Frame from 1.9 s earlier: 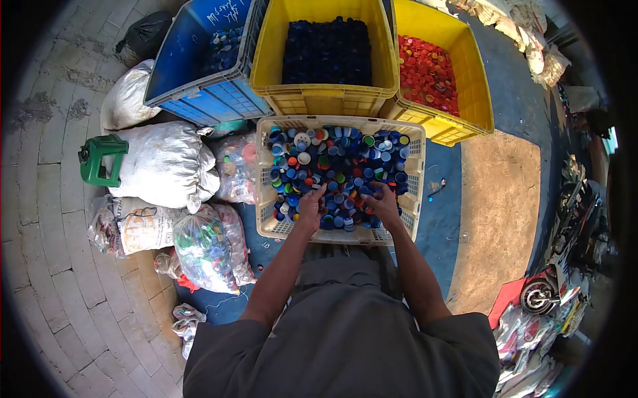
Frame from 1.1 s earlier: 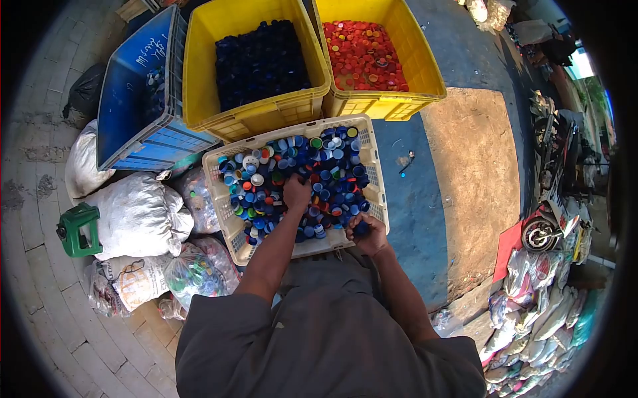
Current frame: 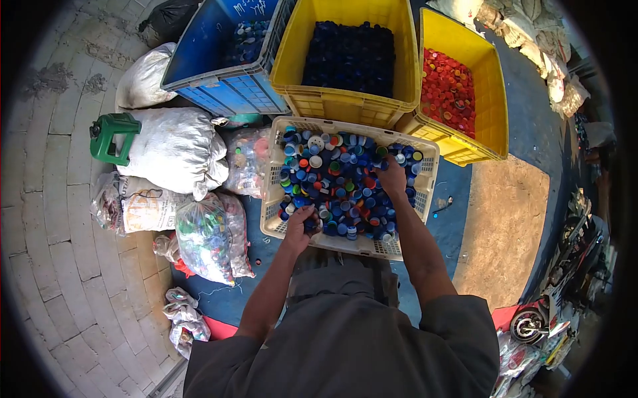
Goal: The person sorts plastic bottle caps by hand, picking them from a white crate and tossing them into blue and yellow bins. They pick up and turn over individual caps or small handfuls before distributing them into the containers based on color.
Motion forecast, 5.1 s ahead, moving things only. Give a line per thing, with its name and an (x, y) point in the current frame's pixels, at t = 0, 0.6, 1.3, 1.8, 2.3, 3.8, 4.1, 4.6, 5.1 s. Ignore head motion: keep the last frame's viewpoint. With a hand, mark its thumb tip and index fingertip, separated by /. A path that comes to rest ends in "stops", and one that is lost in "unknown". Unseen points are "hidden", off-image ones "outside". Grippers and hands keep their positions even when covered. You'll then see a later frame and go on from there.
handful of dark blue bottle caps: (310, 224) (317, 231) (348, 191) (344, 183) (350, 185) hidden hidden hidden hidden
handful of dark blue bottle caps: (384, 164) (383, 162) (395, 221) (386, 220) (386, 222) hidden hidden hidden hidden
left hand: (310, 206)/(312, 210) (322, 212)/(320, 215) (361, 190)/(356, 188) (349, 183)/(344, 173) (356, 177)/(359, 173) (299, 152)/(309, 156) (302, 201)/(310, 203) (282, 211)/(290, 212) (315, 185)/(315, 177)
right hand: (375, 170)/(385, 157) (374, 166)/(384, 158) (408, 222)/(395, 204) (399, 221)/(387, 204) (399, 224)/(387, 206) (383, 164)/(380, 161) (347, 170)/(353, 164) (334, 147)/(338, 136) (331, 181)/(339, 168)

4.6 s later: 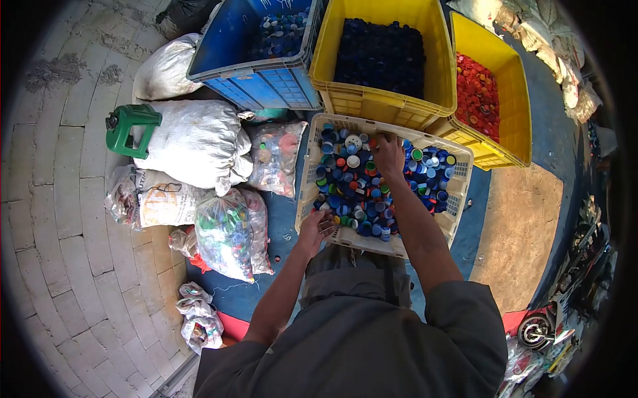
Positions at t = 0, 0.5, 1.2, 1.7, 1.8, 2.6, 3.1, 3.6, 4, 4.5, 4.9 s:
handful of green and teal bottle caps: hidden (384, 184) (385, 201) (389, 203) (392, 202) (413, 231) (414, 224) (404, 160) (402, 157) (415, 182) (416, 207)
red bottle cap: hidden (377, 174) (378, 196) (378, 199) (376, 197) hidden hidden hidden hidden hidden hidden
handful of dark green bottle caps: hidden hidden hidden hidden hidden hidden (360, 176) (347, 217) (351, 223) (369, 153) (381, 143)
left hand: (322, 211)/(329, 212) (358, 185)/(357, 178) (377, 193)/(375, 186) (376, 194)/(377, 192) (374, 195)/(373, 193) (375, 173)/(371, 165) (370, 174)/(365, 174) (345, 204)/(351, 207) (353, 207)/(354, 206) (382, 156)/(371, 147) (391, 145)/(380, 138)
right hand: (374, 148)/(379, 137) (374, 182)/(382, 170) (382, 209)/(389, 193) (386, 209)/(390, 196) (390, 208)/(393, 196) (418, 227)/(415, 218) (413, 209)/(412, 209) (396, 162)/(406, 151) (395, 157)/(405, 149) (408, 183)/(417, 178) (408, 210)/(419, 203)

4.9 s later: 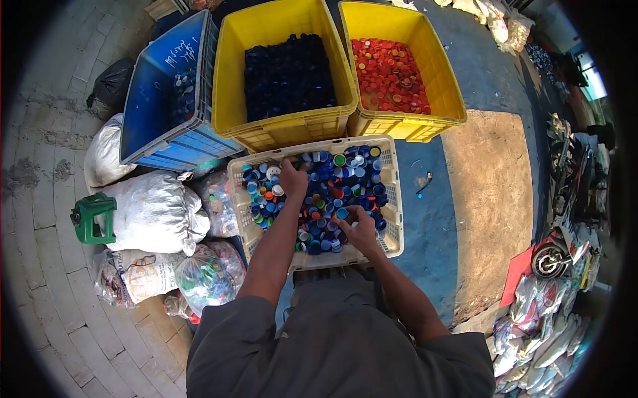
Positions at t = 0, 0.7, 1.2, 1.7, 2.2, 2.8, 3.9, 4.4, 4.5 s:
handful of green and teal bottle caps: (345, 215) (333, 206) (283, 195) hidden hidden hidden hidden hidden hidden
handful of dark green bottle caps: (296, 165) (293, 208) (262, 205) hidden hidden hidden hidden hidden hidden
left hand: (306, 163)/(293, 161) (276, 199)/(288, 193) (239, 197)/(258, 190) (181, 179)/(186, 177) (261, 219)/(269, 222) (280, 232)/(273, 229) (273, 198)/(265, 199) stops
right hand: (338, 220)/(347, 209) (338, 203)/(329, 191) (288, 173)/(277, 180) (253, 120)/(253, 117) (326, 204)/(324, 198) (335, 223)/(333, 216) (350, 231)/(349, 222) stops

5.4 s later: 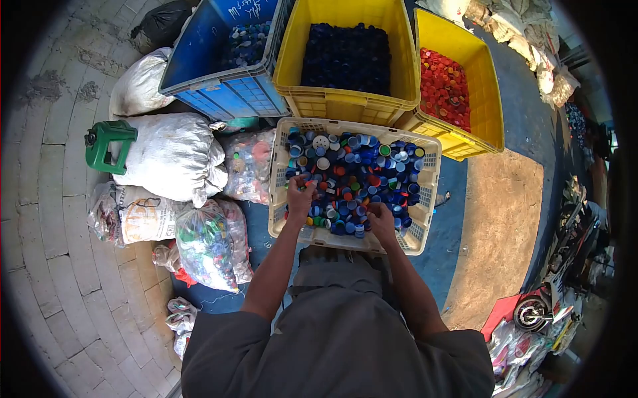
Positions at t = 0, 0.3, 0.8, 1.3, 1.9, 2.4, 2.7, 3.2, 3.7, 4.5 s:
handful of red bottle caps: (303, 185) (298, 222) (303, 229) (306, 218) (318, 186) (321, 185) (306, 202) (298, 228) (334, 208) (373, 180)
handful of red bottle caps: (370, 215) (353, 186) (341, 170) (358, 180) (378, 212) (377, 220) (363, 204) (350, 194) (384, 214) (404, 236)
left hand: (314, 180)/(310, 177) (298, 213)/(295, 213) (300, 220)/(301, 219) (312, 205)/(308, 208) (323, 188)/(321, 179) (323, 185)/(321, 182) (303, 193)/(307, 194) (294, 212)/(297, 219) (340, 193)/(343, 197) (385, 186)/(374, 182)
right hand: (369, 214)/(370, 205) (349, 188)/(351, 176) (341, 178)/(338, 165) (352, 184)/(356, 176) (386, 211)/(379, 201) (380, 207)/(377, 209) (355, 202)/(358, 200) (346, 195)/(353, 194) (387, 209)/(385, 203) (411, 235)/(407, 228)

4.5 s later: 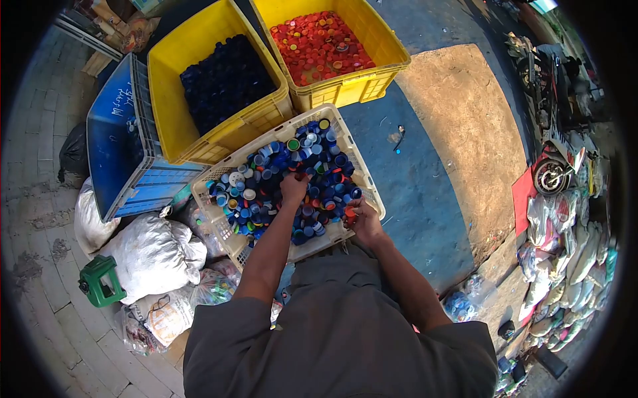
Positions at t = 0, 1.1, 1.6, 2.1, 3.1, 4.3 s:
handful of red bottle caps: (298, 179) (278, 232) (276, 242) (284, 217) (312, 166) hidden
handful of red bottle caps: (351, 214) (337, 176) (334, 175) (325, 193) (337, 169) hidden
left hand: (311, 176)/(301, 179) (264, 218)/(274, 220) (263, 227)/(272, 229) (281, 209)/(281, 203) (297, 150)/(314, 152) (257, 228)/(264, 226)
right hand: (356, 209)/(350, 204) (328, 176)/(339, 171) (322, 175)/(334, 173) (330, 180)/(318, 180) (348, 158)/(337, 156) (317, 203)/(315, 194)

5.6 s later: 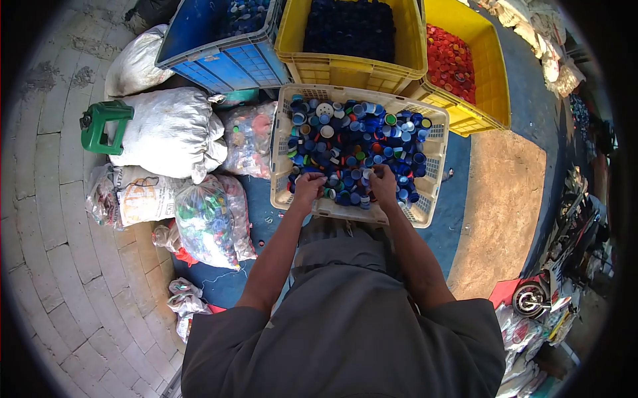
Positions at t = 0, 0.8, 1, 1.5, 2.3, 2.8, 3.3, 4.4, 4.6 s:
handful of light blue bottle caps: hidden (334, 179) (335, 172) (307, 170) (281, 211) (294, 197) (326, 187) (333, 174) (333, 173)
handful of light blue bottle caps: (374, 175) (380, 194) (379, 194) (369, 181) (321, 178) (348, 172) (383, 182) (386, 197) (385, 195)
left hand: (325, 178)/(322, 177) (339, 182)/(332, 180) (338, 172)/(334, 173) (304, 162)/(307, 161) (272, 202)/(279, 200) (289, 182)/(297, 183) (333, 181)/(332, 180) (337, 177)/(332, 169) (336, 179)/(336, 165)
right hand: (370, 174)/(373, 169) (381, 191)/(379, 184) (382, 190)/(379, 183) (365, 180)/(367, 181) (315, 185)/(325, 175) (345, 156)/(341, 169) (393, 174)/(377, 169) (392, 189)/(384, 183) (389, 187)/(381, 182)

